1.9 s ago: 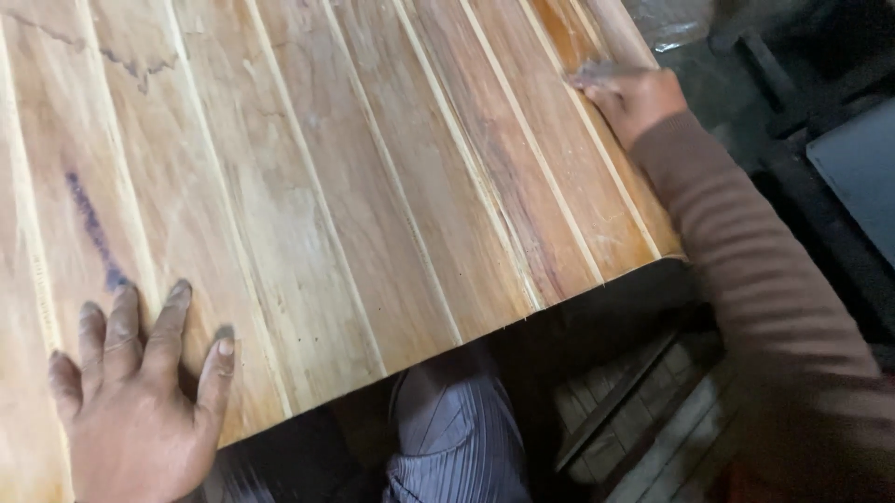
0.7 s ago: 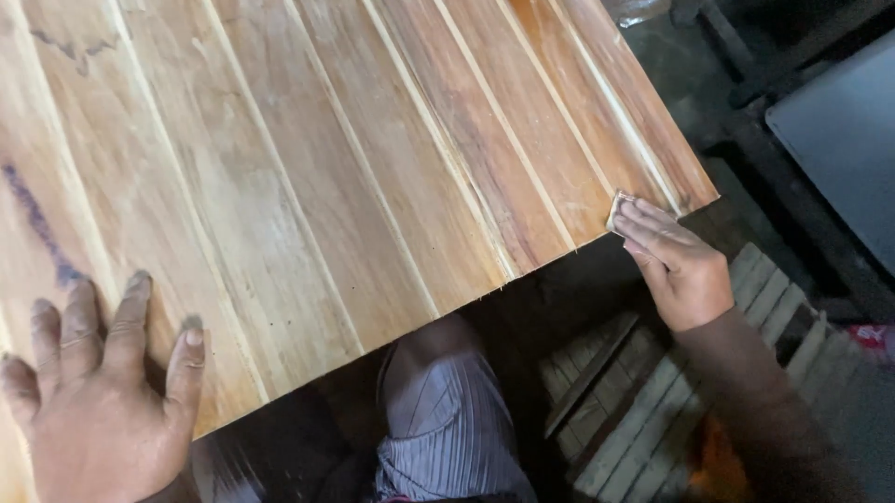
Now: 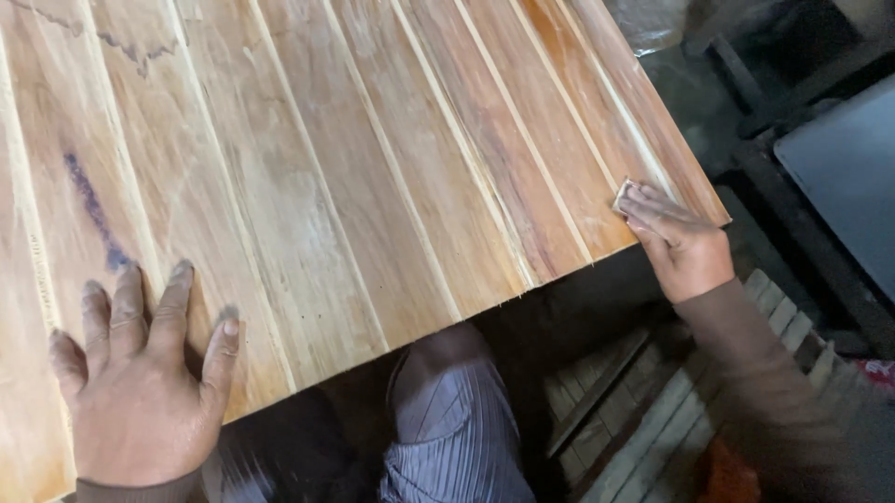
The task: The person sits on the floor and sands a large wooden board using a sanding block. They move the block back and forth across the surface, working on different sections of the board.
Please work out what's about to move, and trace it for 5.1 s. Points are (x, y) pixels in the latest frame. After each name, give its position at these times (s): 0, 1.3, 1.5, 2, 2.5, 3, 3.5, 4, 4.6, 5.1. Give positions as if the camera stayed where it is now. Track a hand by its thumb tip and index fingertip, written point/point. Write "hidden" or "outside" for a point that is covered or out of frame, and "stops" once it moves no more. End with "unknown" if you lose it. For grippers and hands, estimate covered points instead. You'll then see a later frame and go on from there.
small reddish-brown sanding block: (626, 197) (564, 71) outside outside (601, 156) (434, 218) (498, 279) (512, 165) (445, 167) (455, 224)
left hand: (235, 328)/(181, 270) (241, 330)/(191, 280) (246, 336)/(195, 280) (248, 322)/(192, 260) (242, 330)/(190, 271) (238, 328)/(189, 270) (234, 333)/(183, 276) (230, 332)/(181, 275) (216, 331)/(180, 268) (222, 329)/(174, 269)
right hand: (627, 221)/(619, 199) (571, 88)/(558, 73) (533, 10)/(526, 13) outside (608, 177)/(596, 159) (439, 248)/(421, 239) (501, 307)/(486, 289) (517, 186)/(498, 176) (453, 182)/(447, 170) (461, 234)/(444, 232)

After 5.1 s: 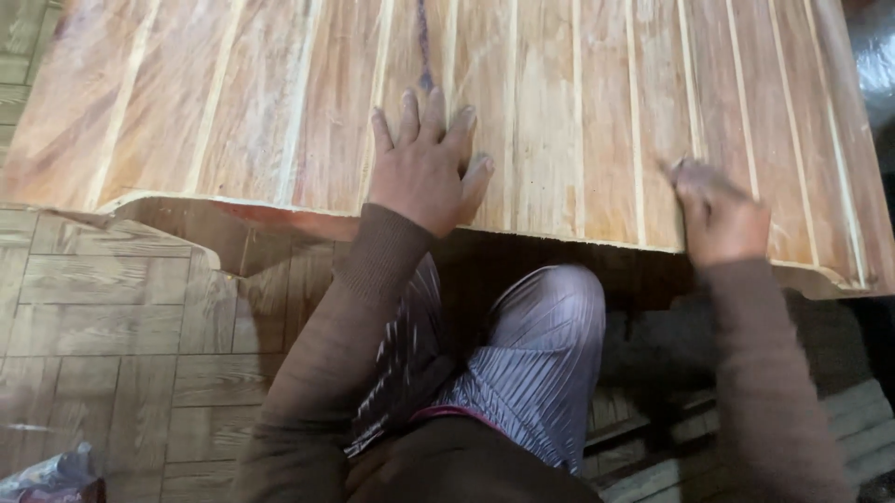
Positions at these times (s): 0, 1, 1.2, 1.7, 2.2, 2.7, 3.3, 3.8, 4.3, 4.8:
small reddish-brown sanding block: (681, 169) (794, 211) (790, 155) (741, 219) (725, 179) (701, 110) (466, 115) (293, 179) (121, 168) (220, 22)
left hand: (489, 158)/(468, 105) (496, 161)/(474, 109) (496, 161)/(473, 109) (498, 157)/(473, 106) (493, 158)/(474, 106) (491, 153)/(470, 105) (411, 164)/(340, 95) (264, 160)/(260, 142) (133, 174)/(138, 174) (220, 45)/(234, 58)
right hand: (685, 178)/(663, 175) (789, 223)/(776, 204) (789, 170)/(779, 155) (742, 233)/(734, 214) (728, 203)/(719, 178) (694, 127)/(696, 126) (463, 110)/(489, 153) (306, 150)/(315, 134) (450, 155)/(460, 128) (461, 162)/(468, 143)

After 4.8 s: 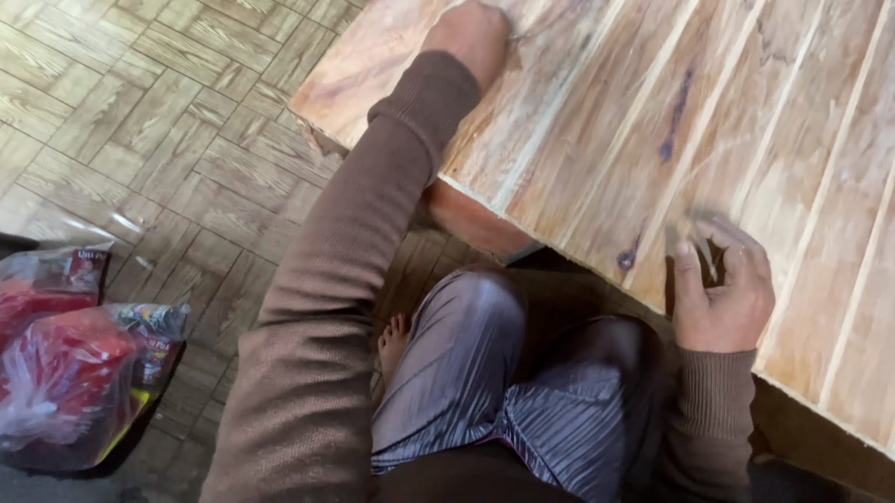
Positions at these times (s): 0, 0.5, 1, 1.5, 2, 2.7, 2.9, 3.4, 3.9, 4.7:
small reddish-brown sanding block: (495, 20) (494, 122) (542, 98) (525, 147) (508, 197) (474, 47) (513, 30) (462, 190) (644, 184) (731, 217)
left hand: (484, 39)/(486, 53) (481, 147)/(506, 149) (529, 131)/(537, 132) (561, 115)/(576, 119) (511, 215)/(512, 192) (467, 64)/(470, 69) (492, 56)/(490, 58) (479, 215)/(491, 193) (610, 196)/(631, 185) (729, 241)/(739, 224)
right hand: (685, 243)/(697, 227) (732, 255)/(742, 247) (725, 264)/(734, 251) (719, 259)/(733, 249) (721, 266)/(731, 249) (719, 260)/(729, 246) (720, 260)/(732, 243) (752, 273)/(765, 255) (891, 353)/outside (886, 351)/(887, 343)

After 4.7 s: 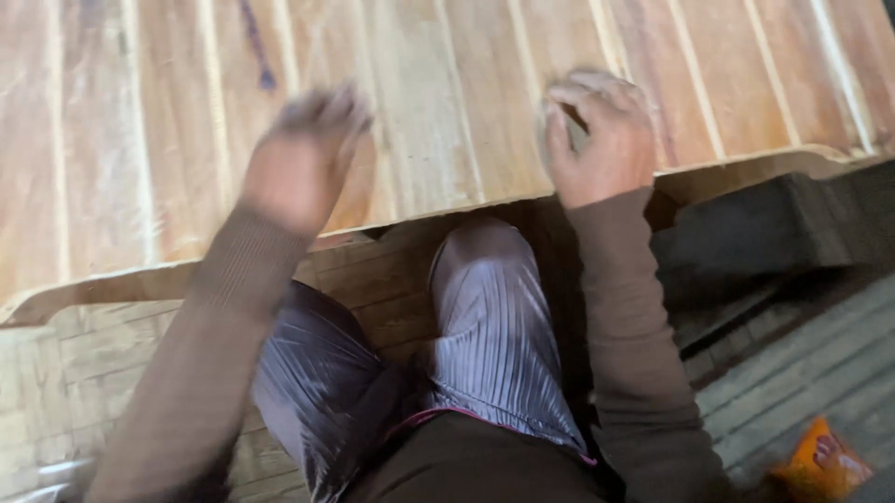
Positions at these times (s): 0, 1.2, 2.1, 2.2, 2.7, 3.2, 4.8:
small reddish-brown sanding block: (340, 106) (340, 198) (150, 46) (180, 95) (196, 44) (172, 245) outside
left hand: (359, 127)/(357, 103) (353, 222)/(376, 196) (162, 70)/(170, 64) (165, 136)/(201, 119) (202, 78)/(228, 59) (199, 269)/(208, 237) (172, 1)/(181, 9)
right hand: (552, 106)/(549, 97) (542, 103)/(540, 97) (377, 139)/(381, 112) (376, 138)/(382, 111) (377, 142)/(384, 113) (376, 145)/(386, 118) (529, 98)/(539, 51)

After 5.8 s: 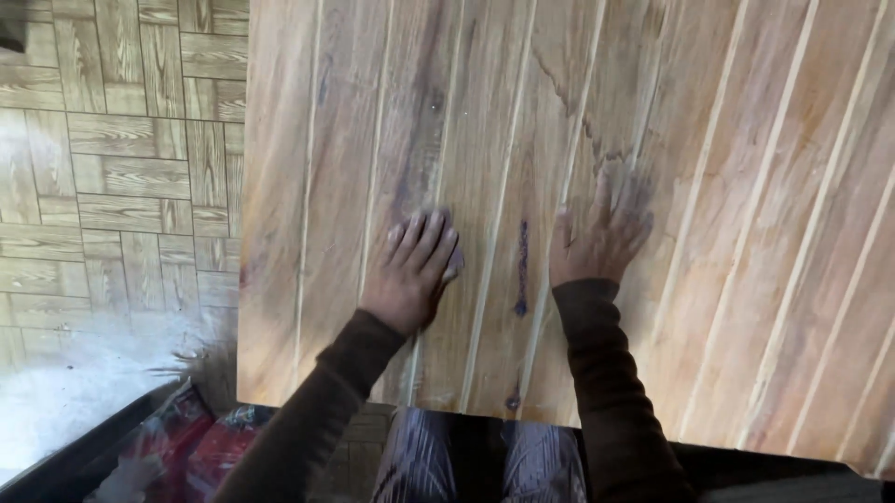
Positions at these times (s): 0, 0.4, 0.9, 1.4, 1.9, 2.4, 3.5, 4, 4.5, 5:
small reddish-brown sanding block: (436, 251) (449, 115) (380, 190) (332, 183) (270, 77) (277, 204) outside (314, 139) outside (397, 122)
left hand: (457, 269)/(455, 231) (489, 135)/(481, 99) (409, 214)/(409, 180) (378, 186)/(363, 160) (316, 80)/(290, 54) (304, 223)/(300, 190) outside (321, 185)/(345, 147) outside (414, 164)/(430, 132)
right hand: (563, 209)/(604, 172) (563, 208)/(607, 164) (562, 207)/(602, 160) (564, 206)/(607, 159) (560, 202)/(602, 159) (470, 212)/(506, 167) (473, 186)/(513, 153) (467, 195)/(508, 154) (467, 195)/(513, 155) (469, 188)/(516, 152)

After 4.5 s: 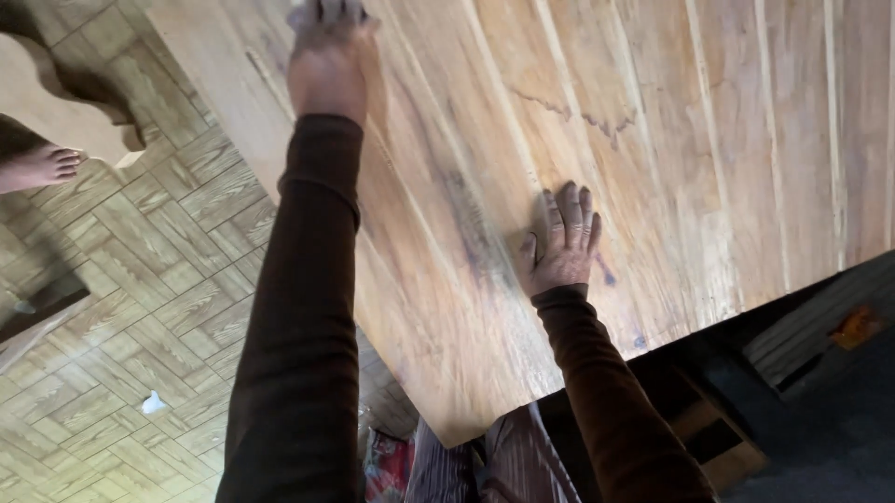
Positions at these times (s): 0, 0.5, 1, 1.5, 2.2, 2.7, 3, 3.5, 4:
small reddish-brown sanding block: (331, 15) (450, 229) (387, 36) (422, 56) (460, 3) outside (510, 41) outside outside
left hand: (356, 4)/(343, 7) (482, 252)/(477, 219) (401, 46)/(395, 30) (424, 123)/(455, 54) outside (445, 1)/outside (495, 78)/(552, 49) outside outside

